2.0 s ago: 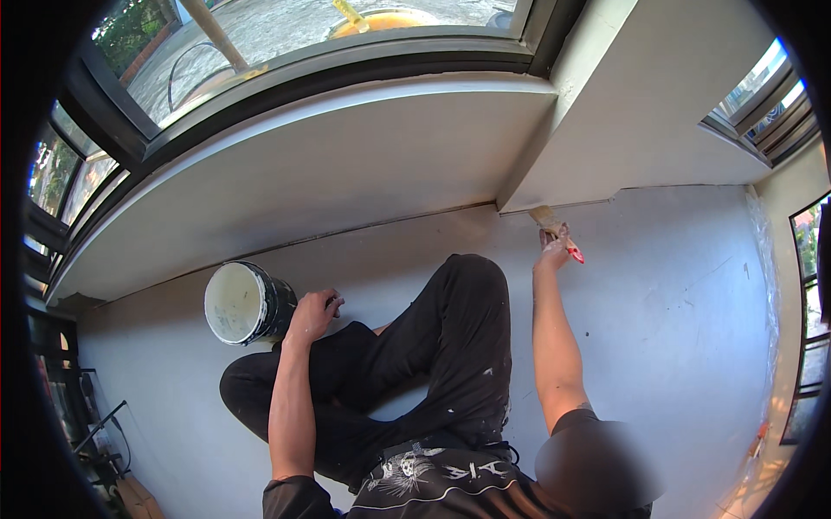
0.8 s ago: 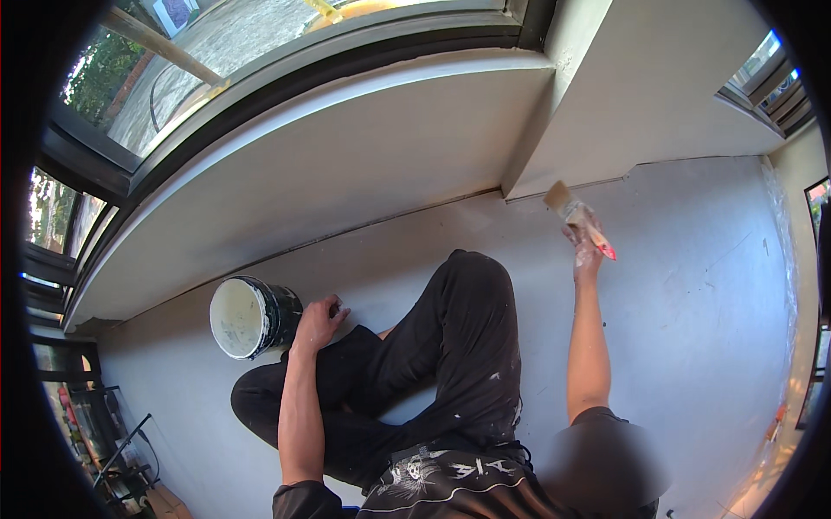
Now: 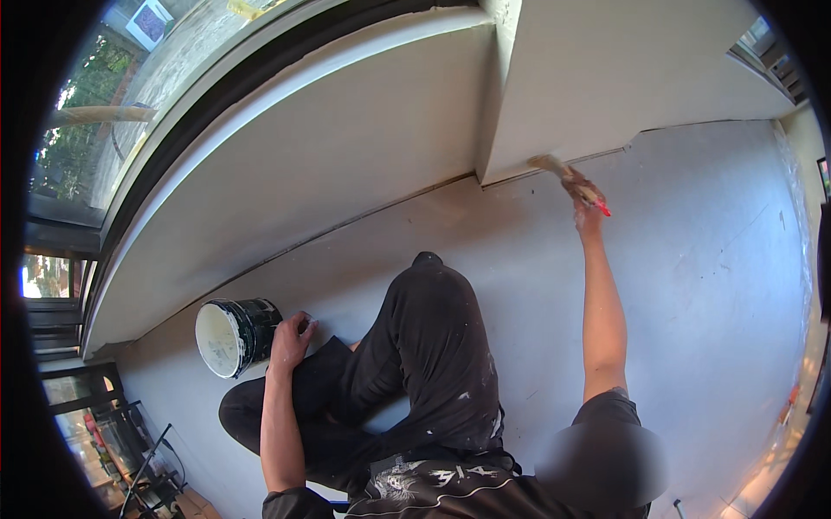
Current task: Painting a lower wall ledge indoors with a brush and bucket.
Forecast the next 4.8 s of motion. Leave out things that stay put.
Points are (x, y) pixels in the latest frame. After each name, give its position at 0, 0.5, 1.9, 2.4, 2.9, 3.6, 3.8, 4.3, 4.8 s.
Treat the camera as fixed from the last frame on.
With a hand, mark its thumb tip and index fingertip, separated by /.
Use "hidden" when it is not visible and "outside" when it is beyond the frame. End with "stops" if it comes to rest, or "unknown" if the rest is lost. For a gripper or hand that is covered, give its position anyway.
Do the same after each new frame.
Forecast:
wooden paintbrush with red-tipped handle: (571, 182) (508, 210) (414, 123) (418, 127) (421, 130) (424, 134) (426, 134) (463, 154) (506, 121)
left hand: (316, 325)/(309, 325) (315, 324)/(308, 321) (327, 313)/(324, 307) (319, 308)/(319, 302) (428, 438)/(439, 426) (427, 433)/(431, 422) (411, 432)/(407, 423) (324, 351)/(317, 346) (313, 338)/(313, 332)
right hand: (574, 189)/(576, 180) (523, 215)/(518, 205) (455, 137)/(445, 127) (457, 141)/(451, 127) (456, 144)/(450, 129) (456, 147)/(453, 134) (457, 149)/(456, 134) (454, 151)/(478, 139) (487, 117)/(497, 101)

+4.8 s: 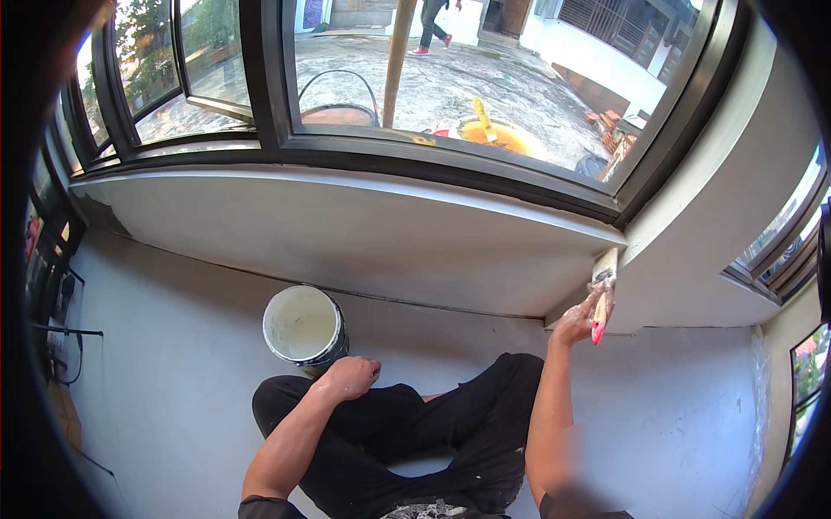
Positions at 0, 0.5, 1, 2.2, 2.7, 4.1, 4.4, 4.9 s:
wooden paintbrush with red-tipped handle: (602, 291) (554, 278) (557, 277) (622, 291) (622, 262) (604, 317) (508, 350) (373, 342)
dark paint bucket with white interior: (306, 328) (306, 328) (306, 328) (306, 328) (306, 328) (351, 336) (369, 344) (365, 346)
left hand: (373, 377)/(372, 373) (373, 377)/(369, 372) (373, 373)/(371, 368) (370, 363)/(364, 357) unknown
right hand: (596, 285)/(601, 279) (552, 285)/(553, 275) (552, 277)/(552, 266) (621, 292)/(628, 282) (612, 264)/(627, 247) (615, 310)/(615, 312) (524, 344)/(520, 340) (369, 347)/(369, 337)

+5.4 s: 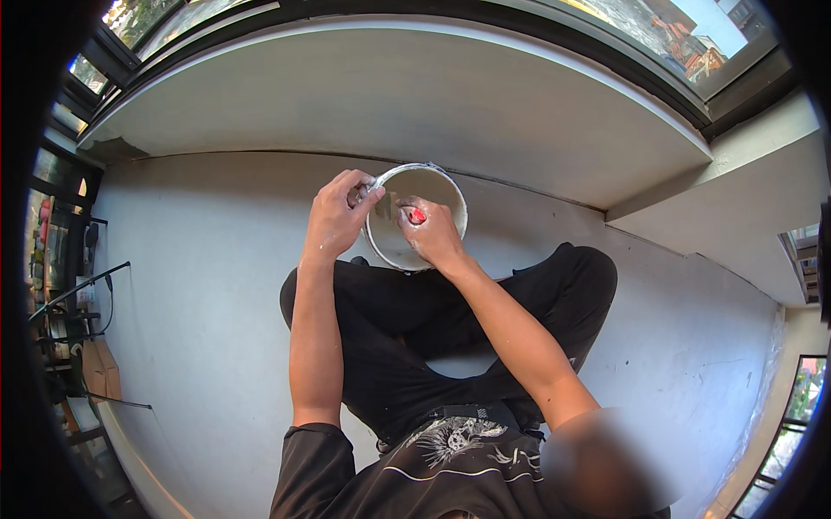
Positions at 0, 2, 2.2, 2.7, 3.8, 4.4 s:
wooden paintbrush with red-tipped handle: (404, 210) (403, 203) (397, 215) (404, 204) (428, 221) (419, 219)
right hand: (400, 214)/(401, 203) (402, 219)/(400, 209) (397, 229)/(395, 217) (400, 220)/(399, 207) (444, 250)/(434, 235) (425, 242)/(423, 223)

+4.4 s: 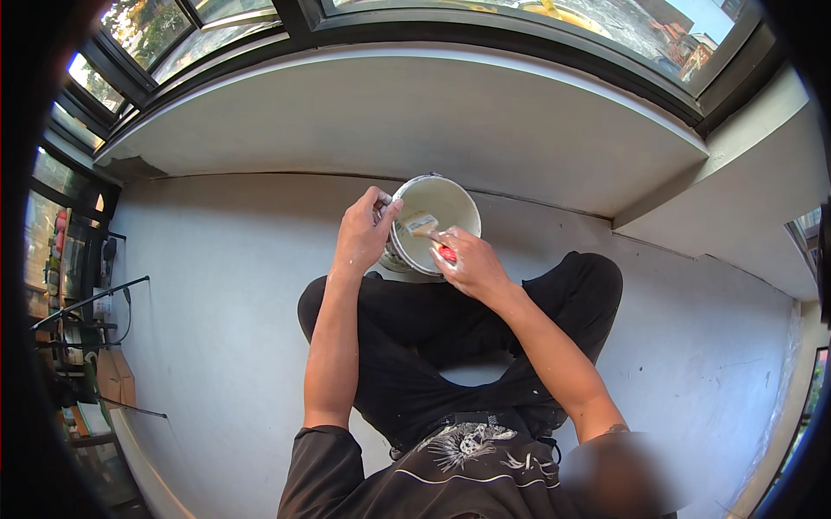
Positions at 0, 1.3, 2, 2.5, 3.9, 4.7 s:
wooden paintbrush with red-tipped handle: (428, 234) (453, 225) (607, 186) (613, 201) (424, 154) (413, 142)
dark paint bucket with white interior: (432, 226) (420, 222) (400, 225) (336, 221) stops
left hand: (399, 203)/(387, 210) (380, 197)/(370, 206) (351, 207)/(347, 208) (291, 225)/(290, 227) (307, 218)/(289, 216) (305, 222)/(285, 216)
right hand: (435, 255)/(433, 237) (478, 256)/(478, 234) (642, 234)/(626, 213) (656, 254)/(631, 223) (412, 167)/(423, 162) (408, 162)/(421, 151)

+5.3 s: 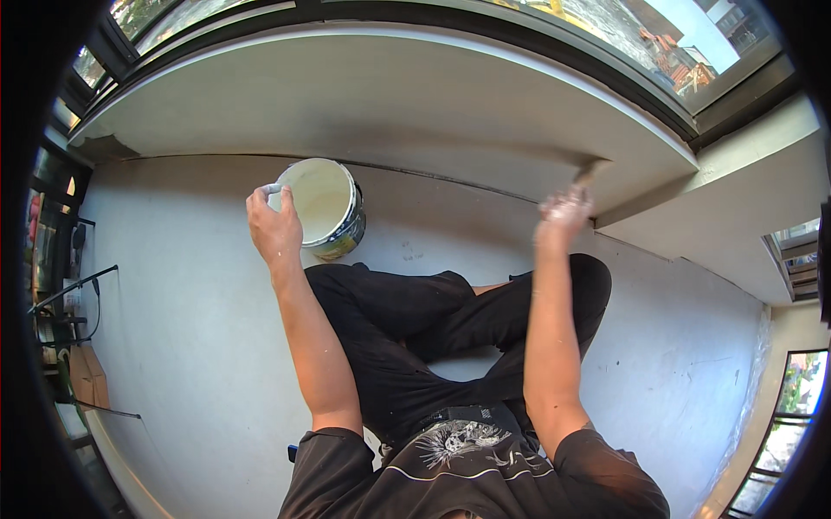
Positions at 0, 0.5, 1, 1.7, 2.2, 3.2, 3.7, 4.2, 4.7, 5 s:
wooden paintbrush with red-tipped handle: (583, 182) (491, 166) (396, 165) (463, 165) (638, 198) (626, 246) (622, 254) (666, 269) (608, 245) (713, 261)
left hand: (281, 189)/(269, 187) (265, 180)/(270, 189) (295, 177)/(289, 173) (302, 173)/(301, 171) (298, 172)/(298, 168) (219, 194)/(230, 206) (210, 185)/(222, 203) (186, 205)/(195, 220) (212, 216)/(215, 219) (205, 226)/(211, 251)
right hand: (572, 188)/(582, 189) (494, 189)/(502, 182) (418, 181)/(424, 172) (461, 182)/(469, 171) (626, 206)/(629, 206) (626, 260)/(620, 256) (621, 269)/(615, 262) (664, 278)/(657, 276) (616, 265)/(605, 261) (707, 268)/(698, 263)

